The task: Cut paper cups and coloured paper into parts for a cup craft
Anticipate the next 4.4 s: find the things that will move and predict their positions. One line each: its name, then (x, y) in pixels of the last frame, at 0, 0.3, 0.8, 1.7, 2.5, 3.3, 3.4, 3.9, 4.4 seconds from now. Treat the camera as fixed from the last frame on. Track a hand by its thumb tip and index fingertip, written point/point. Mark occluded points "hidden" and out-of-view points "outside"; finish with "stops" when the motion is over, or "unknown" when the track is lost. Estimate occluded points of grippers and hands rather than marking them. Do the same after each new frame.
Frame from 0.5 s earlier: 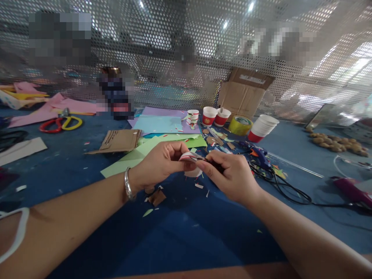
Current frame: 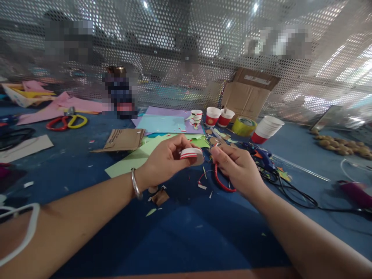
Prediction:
red and white cut paper cup base: (191, 156) (185, 156) (185, 153) (189, 153) (184, 155) (192, 170) (193, 170) (190, 156) (192, 160)
left hand: (200, 159)/(190, 154) (194, 160)/(186, 153) (191, 159)/(196, 142) (191, 152)/(200, 144) (191, 163)/(197, 152) (204, 180)/(201, 181) (205, 180)/(202, 179) (205, 163)/(196, 163) (204, 167)/(199, 166)
right hand: (211, 148)/(219, 165) (202, 159)/(212, 174) (200, 163)/(212, 179) (200, 166)/(218, 183) (200, 162)/(215, 176) (204, 170)/(206, 175) (204, 167)/(206, 173) (203, 162)/(212, 167) (202, 168)/(214, 172)

